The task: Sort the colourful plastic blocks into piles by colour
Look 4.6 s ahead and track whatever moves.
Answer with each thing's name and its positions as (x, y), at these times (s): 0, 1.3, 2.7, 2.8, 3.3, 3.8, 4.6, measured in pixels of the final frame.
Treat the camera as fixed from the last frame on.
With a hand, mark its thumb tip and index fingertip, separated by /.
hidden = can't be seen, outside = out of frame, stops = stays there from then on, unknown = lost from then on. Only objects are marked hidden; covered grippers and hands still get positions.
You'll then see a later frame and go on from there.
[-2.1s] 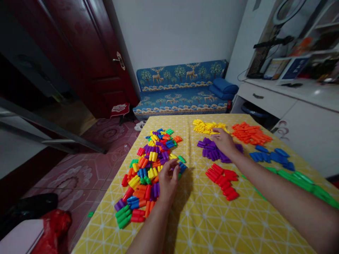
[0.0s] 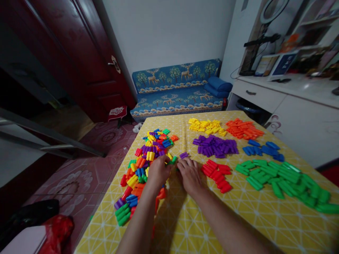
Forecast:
green block: (174, 160) (178, 165) (206, 183) (209, 184) (241, 171) stops
blue block: (194, 174) (194, 174) (194, 174) (194, 174) (193, 173) (193, 181) (267, 145)
left hand: (170, 166)/(171, 162) (179, 168)/(183, 159) (202, 190)/(200, 167) (201, 183)/(198, 166) (193, 177)/(197, 167) (188, 174)/(193, 170) (189, 173)/(194, 170)
right hand: (181, 169)/(176, 167) (218, 170)/(216, 165) (201, 189)/(194, 184) (214, 186)/(209, 182) (242, 176)/(239, 165) (193, 183)/(189, 165) (259, 145)/(264, 142)

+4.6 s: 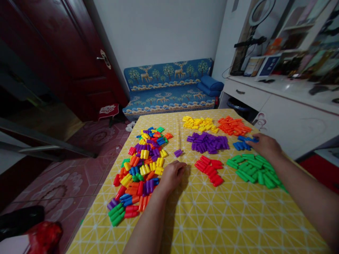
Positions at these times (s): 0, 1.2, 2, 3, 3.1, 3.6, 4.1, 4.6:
purple block: (179, 152) (179, 152) (192, 143) hidden hidden hidden hidden hidden
bunch of yellow blocks: (159, 167) (159, 167) hidden (159, 166) (159, 167) (173, 160) stops
left hand: (184, 169)/(188, 166) (182, 165)/(187, 163) (176, 161)/(181, 158) (156, 175)/(161, 156) (157, 178)/(160, 159) (166, 164)/(169, 152) (151, 174)/(155, 162) (166, 165)/(172, 158)
right hand: (247, 140)/(252, 137) (191, 165)/(184, 156) (194, 146)/(188, 142) (179, 165)/(174, 165) (179, 166)/(174, 165) (181, 166)/(176, 160) (182, 167)/(176, 157) (180, 165)/(176, 157)

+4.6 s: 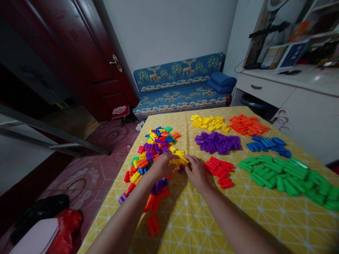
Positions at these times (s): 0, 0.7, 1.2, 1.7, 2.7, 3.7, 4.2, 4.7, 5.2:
purple block: hidden hidden hidden hidden hidden (184, 164) (228, 135) (235, 139) (234, 140)
purple block: hidden hidden hidden (173, 156) (175, 154) (173, 159) (167, 152) (173, 155) (182, 160)
purple block: hidden hidden hidden hidden hidden hidden hidden (174, 162) (177, 171)
left hand: (174, 164)/(180, 158) (176, 165)/(179, 156) (159, 151)/(154, 141) (175, 162)/(179, 149) (177, 157)/(179, 150) (181, 160)/(183, 158) (177, 153)/(172, 146) (171, 149)/(179, 150) (181, 154)/(181, 169)
right hand: (188, 165)/(183, 156) (188, 163)/(185, 154) (189, 162)/(188, 152) (186, 165)/(184, 152) (186, 164)/(184, 155) (182, 166)/(181, 162) (226, 136)/(228, 132) (232, 139)/(233, 135) (181, 164)/(178, 154)

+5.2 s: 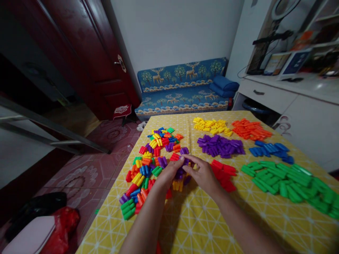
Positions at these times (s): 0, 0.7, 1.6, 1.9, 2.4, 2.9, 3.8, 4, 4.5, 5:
purple block: (185, 162) (217, 139) hidden hidden hidden hidden hidden hidden hidden hidden
purple block: (180, 172) (178, 160) (212, 149) (223, 154) (236, 158) stops
left hand: (185, 156)/(184, 171) (180, 162)/(180, 151) (191, 165)/(189, 163) (181, 163)/(182, 159) (155, 168)/(161, 156) (169, 157)/(164, 149) (166, 200)/(170, 173) outside/(173, 207) (180, 182)/(179, 165) (123, 177)/(122, 171)
right hand: (184, 165)/(181, 156) (218, 142)/(216, 135) (208, 150)/(209, 147) (218, 150)/(221, 142) (189, 171)/(184, 166) (189, 170)/(184, 165) (186, 171)/(185, 161) (186, 169)/(188, 156) (183, 170)/(187, 156) (182, 169)/(187, 156)

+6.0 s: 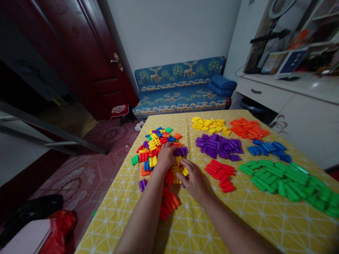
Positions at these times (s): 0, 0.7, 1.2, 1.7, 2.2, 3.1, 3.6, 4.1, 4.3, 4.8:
orange block: hidden (185, 170) (212, 148) (255, 130) hidden hidden hidden hidden hidden hidden
purple block: (182, 151) (182, 151) (182, 151) (182, 151) (182, 151) (174, 164) (176, 165) (225, 135) (224, 136) hidden
left hand: (172, 154)/(178, 147) (183, 162)/(185, 156) (178, 167)/(181, 166) (178, 168)/(182, 167) (177, 168)/(181, 166) (175, 164)/(172, 154) (173, 164)/(175, 157) (175, 165)/(179, 165) stops
right hand: (179, 173)/(180, 161) (184, 171)/(182, 165) (216, 148)/(218, 146) (254, 126)/(253, 125) (206, 144)/(205, 134) (176, 166)/(170, 157) (177, 168)/(171, 163) (220, 135)/(222, 132) (223, 135)/(224, 134) (199, 162)/(196, 155)

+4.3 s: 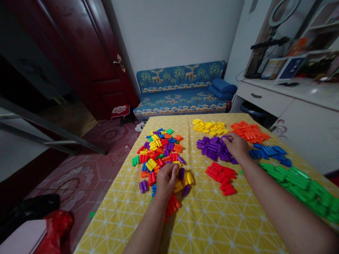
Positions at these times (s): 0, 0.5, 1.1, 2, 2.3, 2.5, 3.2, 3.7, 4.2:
yellow block: hidden hidden (179, 167) (179, 163) (206, 128) hidden hidden hidden hidden
orange block: (179, 148) (179, 148) (179, 148) (179, 148) (179, 148) (179, 148) (179, 148) (187, 168) (217, 199)
left hand: (177, 166)/(180, 168) (176, 166)/(179, 167) (181, 169)/(181, 162) (175, 166)/(176, 159) (174, 167)/(177, 160) (173, 167)/(177, 161) stops
right hand: (224, 138)/(225, 137) (200, 164)/(197, 157) (182, 173)/(178, 162) (183, 163)/(181, 157) (203, 130)/(203, 127) unknown

